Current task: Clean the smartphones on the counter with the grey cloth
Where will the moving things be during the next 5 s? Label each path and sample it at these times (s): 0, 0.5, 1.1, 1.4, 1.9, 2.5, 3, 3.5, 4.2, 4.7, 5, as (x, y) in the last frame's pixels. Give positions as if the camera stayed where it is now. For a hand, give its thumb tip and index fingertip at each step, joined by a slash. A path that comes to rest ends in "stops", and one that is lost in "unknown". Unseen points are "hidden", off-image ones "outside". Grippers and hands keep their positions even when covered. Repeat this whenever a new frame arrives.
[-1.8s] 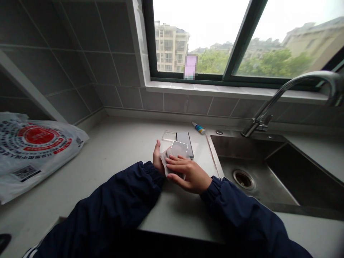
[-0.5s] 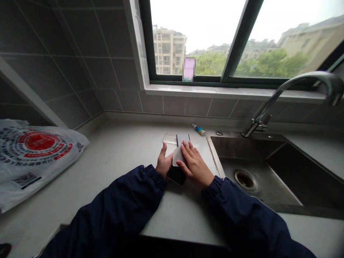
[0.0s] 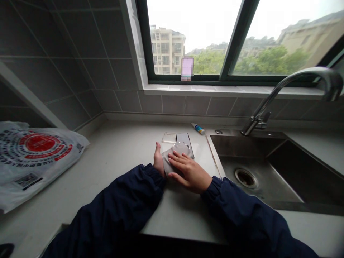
light pink smartphone: (178, 156) (173, 153) (178, 164) (178, 166) (178, 166) (176, 162) (174, 156) (175, 155) stops
left hand: (159, 143)/(183, 144) (154, 142)/(178, 143) (164, 143)/(184, 143) (165, 143)/(185, 144) (165, 143)/(186, 144) (164, 143)/(185, 143) (159, 141)/(178, 144) (159, 140)/(176, 143) stops
right hand: (169, 177)/(165, 159) (169, 183)/(161, 173) (176, 161)/(175, 148) (177, 159)/(178, 146) (175, 161)/(177, 146) (169, 174)/(168, 153) (166, 185)/(164, 158) (165, 187)/(162, 159) (165, 189)/(160, 161) unknown

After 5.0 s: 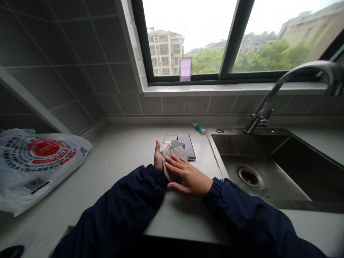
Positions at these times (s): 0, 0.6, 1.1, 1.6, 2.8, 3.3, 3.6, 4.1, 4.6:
grey cleaning cloth: (173, 158) (173, 158) (173, 158) (173, 158) (180, 154) (175, 154) (174, 156) (175, 157) (181, 154)
light pink smartphone: (175, 153) (175, 153) (175, 153) (176, 154) (179, 166) (172, 154) (172, 154) (174, 153) (177, 164)
left hand: (158, 141)/(178, 142) (159, 141)/(179, 142) (159, 141)/(178, 142) (159, 141)/(179, 143) (170, 145)/(184, 143) (161, 143)/(176, 140) (159, 142)/(175, 141) (161, 141)/(179, 142) (167, 142)/(186, 142)
right hand: (168, 187)/(163, 163) (170, 185)/(164, 163) (170, 184)/(163, 163) (170, 185)/(163, 164) (176, 163)/(180, 144) (171, 172)/(171, 155) (171, 175)/(166, 164) (170, 176)/(166, 161) (175, 164)/(177, 148)

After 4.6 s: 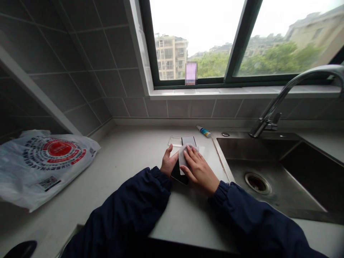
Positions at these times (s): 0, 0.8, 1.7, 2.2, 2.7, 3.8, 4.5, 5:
grey cleaning cloth: (186, 157) (178, 161) (179, 161) (187, 159) (185, 159) (178, 161) (190, 159) (196, 163)
light pink smartphone: (182, 167) (177, 154) (182, 156) (184, 172) (182, 169) (177, 153) (184, 144) (186, 144)
left hand: (172, 145)/(192, 145) (162, 143)/(181, 143) (167, 143)/(186, 145) (175, 146)/(193, 146) (173, 146)/(192, 146) (161, 143)/(182, 143) (170, 146)/(173, 140) (184, 152)/(181, 144)
right hand: (181, 167)/(182, 151) (175, 185)/(170, 169) (175, 183)/(171, 163) (181, 166)/(183, 147) (178, 171)/(180, 151) (177, 187)/(168, 170) (191, 158)/(187, 147) (197, 149)/(193, 148)

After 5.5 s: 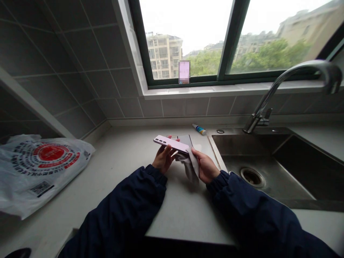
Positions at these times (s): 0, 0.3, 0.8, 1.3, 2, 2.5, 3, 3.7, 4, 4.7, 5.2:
grey cleaning cloth: (190, 163) (194, 153) (168, 162) (174, 157) (171, 160) (169, 162) (171, 161) (176, 155) (174, 157) (181, 155) (180, 154)
light pink smartphone: (172, 144) (165, 145) (172, 147) (180, 149) (181, 165) (173, 149) (175, 149) (179, 153) (179, 153) (181, 161) (181, 162)
left hand: (171, 144)/(171, 136) (158, 137)/(168, 138) (164, 143)/(180, 145) (171, 147)/(181, 150) (181, 152)/(188, 144) (165, 144)/(179, 148) (166, 145)/(181, 147) (172, 147)/(184, 146) (174, 149)/(185, 147) (179, 151)/(188, 148) (179, 150)/(188, 149)
right hand: (190, 148)/(184, 150) (203, 141)/(194, 144) (169, 184)/(165, 159) (170, 181)/(171, 153) unknown

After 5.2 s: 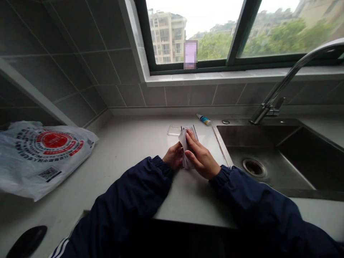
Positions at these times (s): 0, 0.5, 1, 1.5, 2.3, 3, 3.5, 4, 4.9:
grey cleaning cloth: (186, 143) (184, 141) (182, 144) (190, 149) (187, 153) (184, 169) (183, 170) (188, 159) (198, 147)
light pink smartphone: (186, 151) (181, 140) (171, 131) (185, 129) (185, 133) (176, 136) stops
black smartphone: (190, 130) (190, 130) (190, 130) (190, 130) (190, 130) (190, 130) (190, 130) (190, 130) (191, 138)
left hand: (185, 139)/(193, 138) (184, 137)/(189, 138) (168, 128)/(175, 132) (178, 132)/(183, 134) (183, 137)/(181, 131) (175, 133)/(178, 131) (166, 129)/(176, 131) (175, 135)/(166, 129) (179, 146)/(168, 128)
right hand: (185, 152)/(186, 131) (185, 154)/(182, 135) (187, 150)/(182, 139) (194, 143)/(190, 141) (190, 145)/(191, 143) (181, 153)/(182, 157) (180, 156)/(182, 160) (184, 148)/(183, 154) (189, 151)/(197, 136)

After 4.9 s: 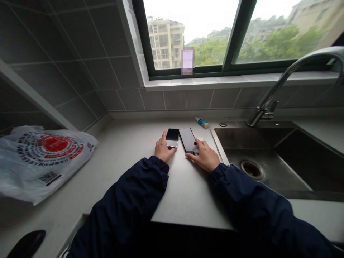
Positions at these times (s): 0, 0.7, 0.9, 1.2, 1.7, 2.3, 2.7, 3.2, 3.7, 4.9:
grey cleaning cloth: (196, 150) (195, 150) (195, 150) (195, 149) (198, 157) (199, 160) (194, 157) (195, 160) (196, 145) (193, 140)
black smartphone: (188, 140) (188, 140) (187, 141) (187, 141) (188, 142) (191, 138) (181, 139) (175, 147) (178, 153) (175, 148)
left hand: (177, 149)/(167, 131) (177, 149)/(166, 131) (177, 149)/(167, 131) (179, 149)/(177, 134) (180, 152)/(176, 134) (178, 141)/(175, 130) (168, 132)/(180, 133) (163, 133)/(182, 135) (167, 134)/(190, 141) (161, 131)/(185, 135)
right hand: (187, 154)/(194, 138) (187, 154)/(195, 139) (187, 154)/(194, 139) (188, 151)/(194, 139) (191, 147)/(194, 138) (194, 142)/(196, 135) (188, 145)/(187, 135) (188, 144)/(186, 141) (201, 134)/(201, 136) (198, 138)/(200, 134)

